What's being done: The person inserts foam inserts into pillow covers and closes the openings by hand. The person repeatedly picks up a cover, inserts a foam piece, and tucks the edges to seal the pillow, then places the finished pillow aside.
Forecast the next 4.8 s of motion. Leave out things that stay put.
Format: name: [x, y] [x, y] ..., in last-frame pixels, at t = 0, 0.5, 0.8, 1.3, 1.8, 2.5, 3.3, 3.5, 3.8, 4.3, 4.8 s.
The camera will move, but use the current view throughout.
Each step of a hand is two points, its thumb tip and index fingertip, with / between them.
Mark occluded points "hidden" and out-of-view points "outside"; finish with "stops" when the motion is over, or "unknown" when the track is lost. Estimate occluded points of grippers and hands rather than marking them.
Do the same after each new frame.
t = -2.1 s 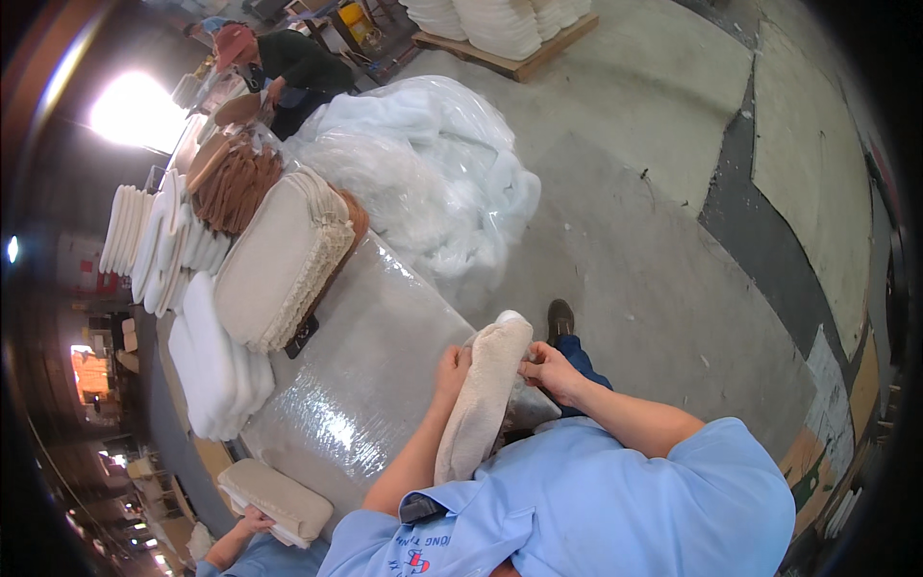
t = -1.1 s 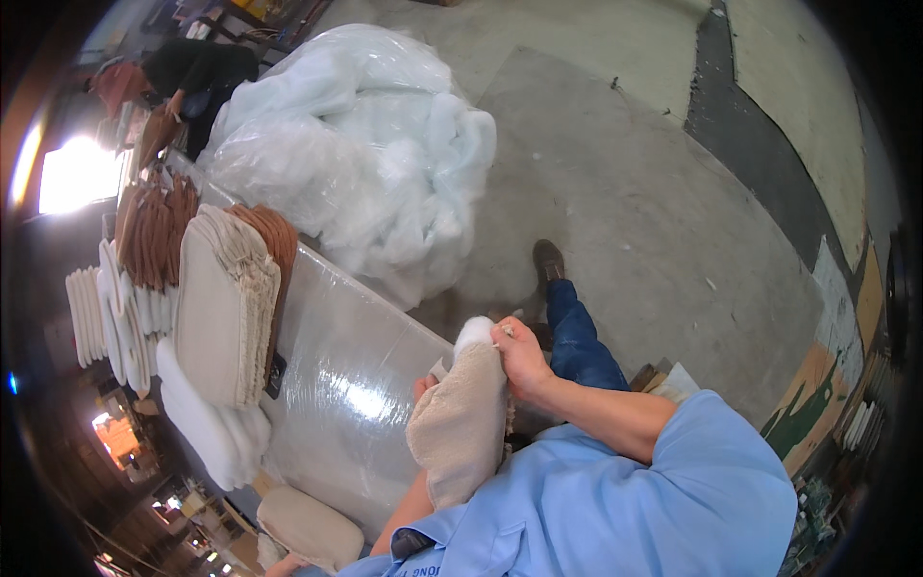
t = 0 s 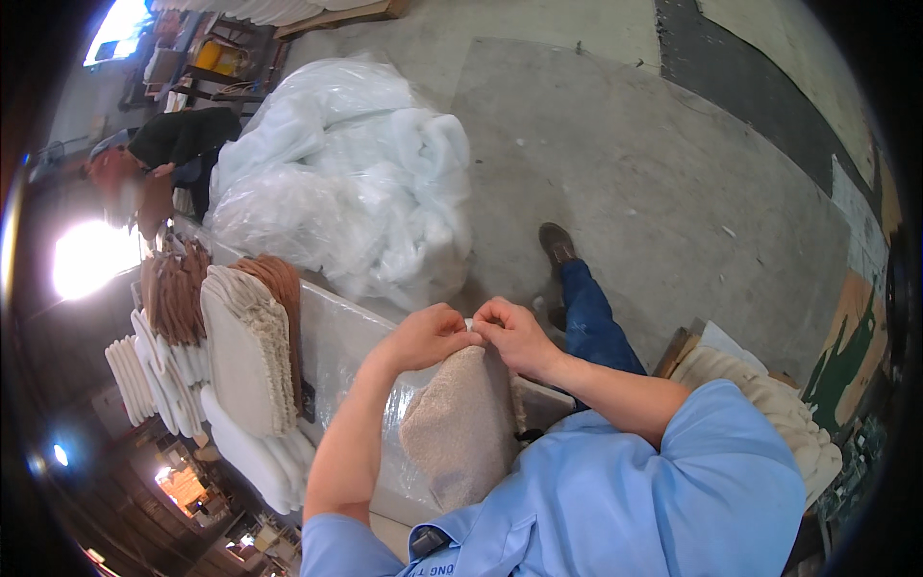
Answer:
beige pillow cover with foam insert: [461, 426] [464, 426] [466, 424] [497, 405] [560, 380] [582, 370] [524, 417] [532, 416] [549, 415] [548, 413] [535, 421]
left hand: [477, 340]/[461, 336] [486, 335]/[476, 340] [484, 327]/[476, 336] [486, 311]/[489, 319] [533, 288]/[537, 297] [527, 296]/[531, 309] [477, 408]/[483, 407] [478, 410]/[481, 405] [488, 422]/[496, 418] [482, 410]/[487, 421] [495, 441]/[503, 449]
right hand: [475, 324]/[477, 329] [503, 327]/[497, 341] [500, 309]/[492, 334] [499, 291]/[497, 312] [526, 282]/[524, 302] [519, 290]/[527, 309] [457, 332]/[489, 316] [485, 393]/[493, 356] [495, 383]/[498, 367] [480, 378]/[483, 362] [479, 392]/[487, 372]

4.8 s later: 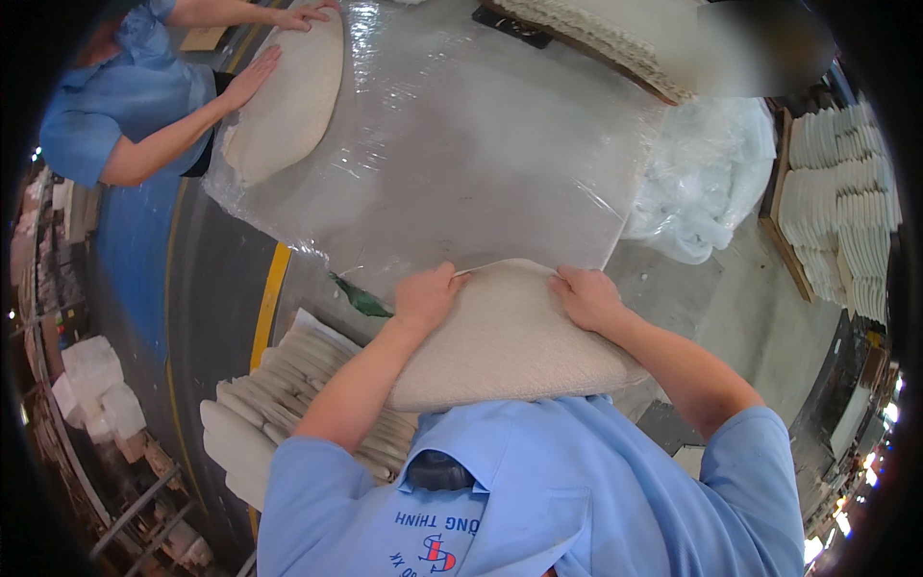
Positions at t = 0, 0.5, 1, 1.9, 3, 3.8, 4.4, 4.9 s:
beige pillow cover with foam insert: [512, 335] [502, 332] [494, 329] [650, 232] [555, 268] [569, 309] [546, 305] [549, 308]
left hand: [465, 277]/[446, 282] [460, 270]/[443, 278] [374, 268]/[383, 271] [623, 187]/[594, 175] [560, 251]/[552, 243] [596, 248]/[585, 235] [544, 251]/[520, 243] [529, 235]/[512, 234]
right hand: [551, 279]/[563, 285] [558, 272]/[569, 269] [546, 277]/[559, 267] [619, 227]/[582, 220] [588, 301]/[574, 288] [603, 286]/[587, 269] [641, 266]/[645, 227] [595, 227]/[593, 231]

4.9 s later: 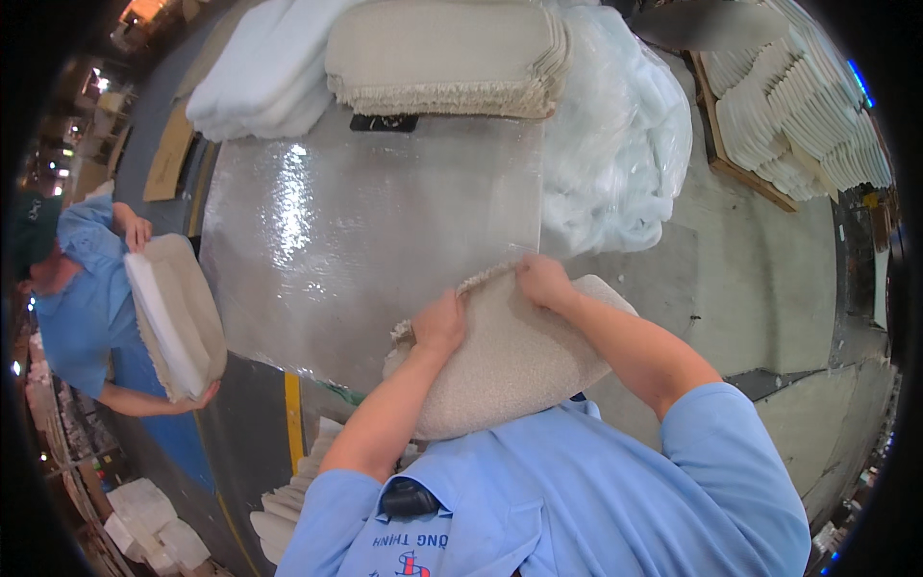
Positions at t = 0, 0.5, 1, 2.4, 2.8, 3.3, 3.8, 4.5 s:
beige pillow cover with foam insert: [505, 353] [505, 351] [500, 360] [511, 367] [503, 329] [493, 352] [500, 366] [503, 379]
left hand: [462, 298]/[452, 302] [466, 297]/[447, 303] [434, 310]/[428, 312] [407, 360]/[406, 382] [407, 331]/[414, 346] [390, 336]/[399, 351] [407, 385]/[394, 393] [392, 369]/[396, 392]
right hand: [519, 267]/[522, 270] [517, 266]/[523, 262] [532, 278]/[521, 265] [578, 295]/[604, 306] [563, 272]/[565, 288] [567, 299]/[567, 311] [571, 332]/[598, 320] [575, 321]/[593, 337]

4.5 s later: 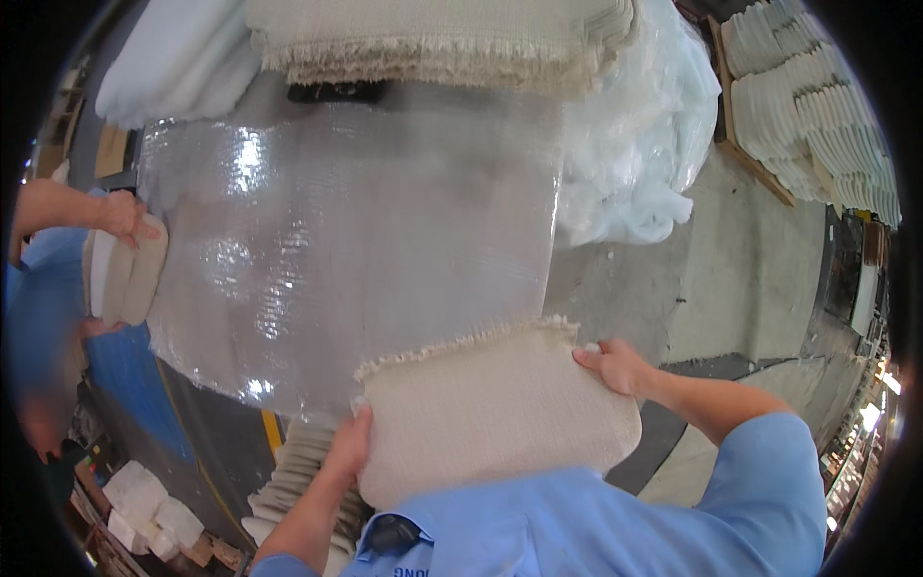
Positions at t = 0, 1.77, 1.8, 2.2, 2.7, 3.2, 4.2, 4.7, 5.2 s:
beige pillow cover with foam insert: [490, 415] [488, 394] [491, 393] [503, 383] [493, 374] [482, 374] [478, 378] [590, 574] outside
left hand: [365, 403]/[371, 417] [376, 384]/[366, 396] [376, 384]/[368, 395] [395, 379]/[386, 359] [381, 371]/[375, 378] [345, 376]/[368, 375] outside outside outside
right hand: [575, 356]/[590, 363] [570, 373]/[589, 372] [570, 371]/[591, 373] [571, 356]/[595, 366] [567, 350]/[585, 359] [578, 342]/[560, 351] [534, 357]/[507, 348] [735, 501]/[779, 515] [710, 529]/[723, 528]

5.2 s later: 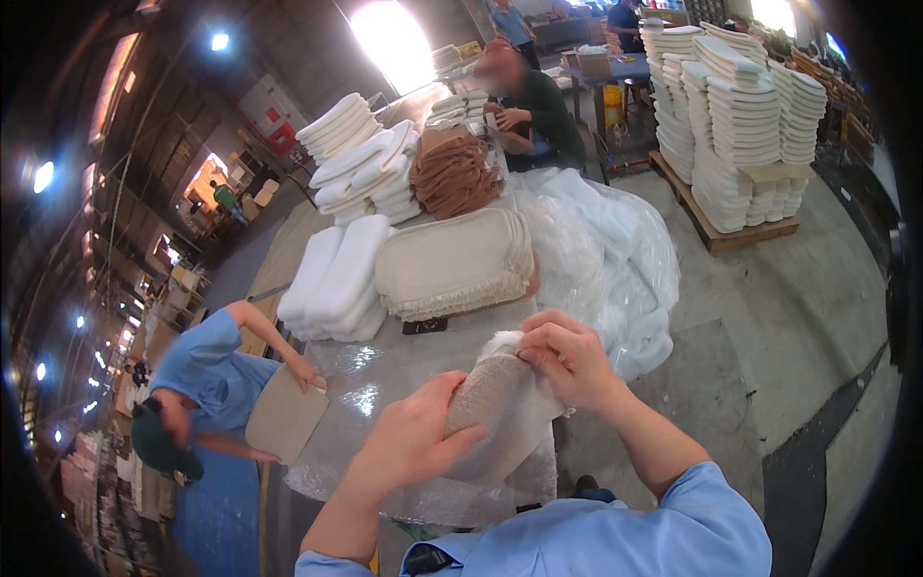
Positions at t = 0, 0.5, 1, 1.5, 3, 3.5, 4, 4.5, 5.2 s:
beige pillow cover with foam insert: [500, 411] [516, 415] [510, 449] [488, 461] [499, 489] [482, 493] [481, 485] [465, 470] [463, 469]
left hand: [482, 433]/[461, 377] [506, 455]/[488, 395] [498, 484]/[481, 408] [498, 398]/[504, 379] [506, 400]/[520, 417] [498, 415]/[502, 438] [492, 405]/[511, 428] [473, 489]/[448, 438] [446, 441]/[432, 447]
right hand: [526, 351]/[526, 345] [527, 334]/[525, 342] [546, 398]/[544, 374] [531, 396]/[526, 392] [526, 398]/[520, 411] [508, 410]/[510, 418] [504, 406]/[504, 412] [488, 396]/[493, 397] [479, 436]/[490, 440]

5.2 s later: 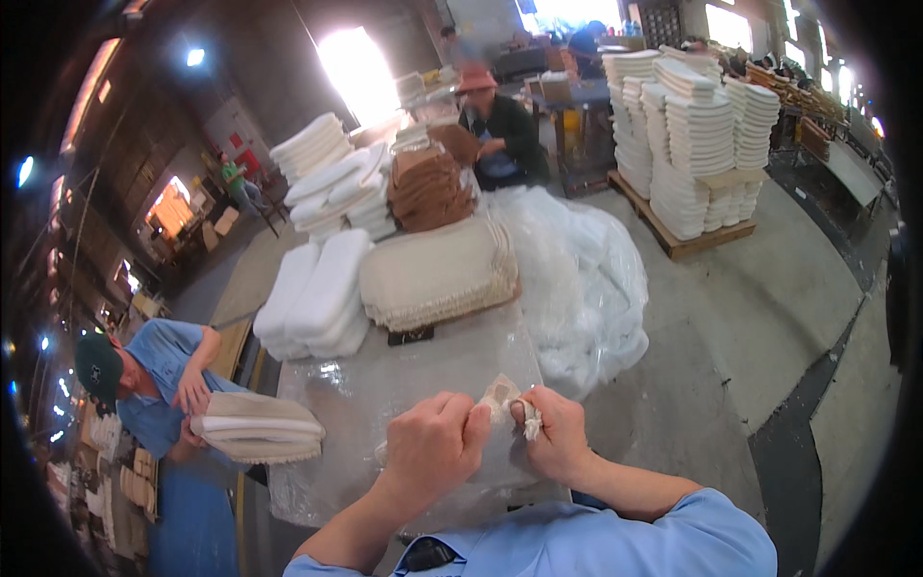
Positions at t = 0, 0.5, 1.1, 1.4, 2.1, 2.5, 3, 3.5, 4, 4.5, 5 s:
beige pillow cover with foam insert: [500, 440] [505, 442] [494, 406] [500, 410] [508, 417] [511, 416] [511, 407] [504, 390] [503, 390] [505, 392] [509, 396]
left hand: [483, 409]/[466, 421] [444, 382]/[443, 363] [496, 411]/[527, 413] [494, 412]/[526, 413] [478, 339]/[485, 352] [479, 329]/[482, 334] [465, 326]/[473, 328] [475, 335]/[481, 338] [477, 335]/[474, 328] [506, 261]/[528, 283] [535, 299]/[547, 310]
right hand: [512, 403]/[520, 409] [514, 452]/[503, 403] [497, 380]/[524, 365] [521, 382]/[534, 371] [486, 313]/[485, 315] [494, 319]/[492, 319] [485, 323]/[484, 326] [486, 333]/[486, 336] [480, 325]/[470, 318] [481, 337]/[478, 336] [497, 352]/[490, 352]

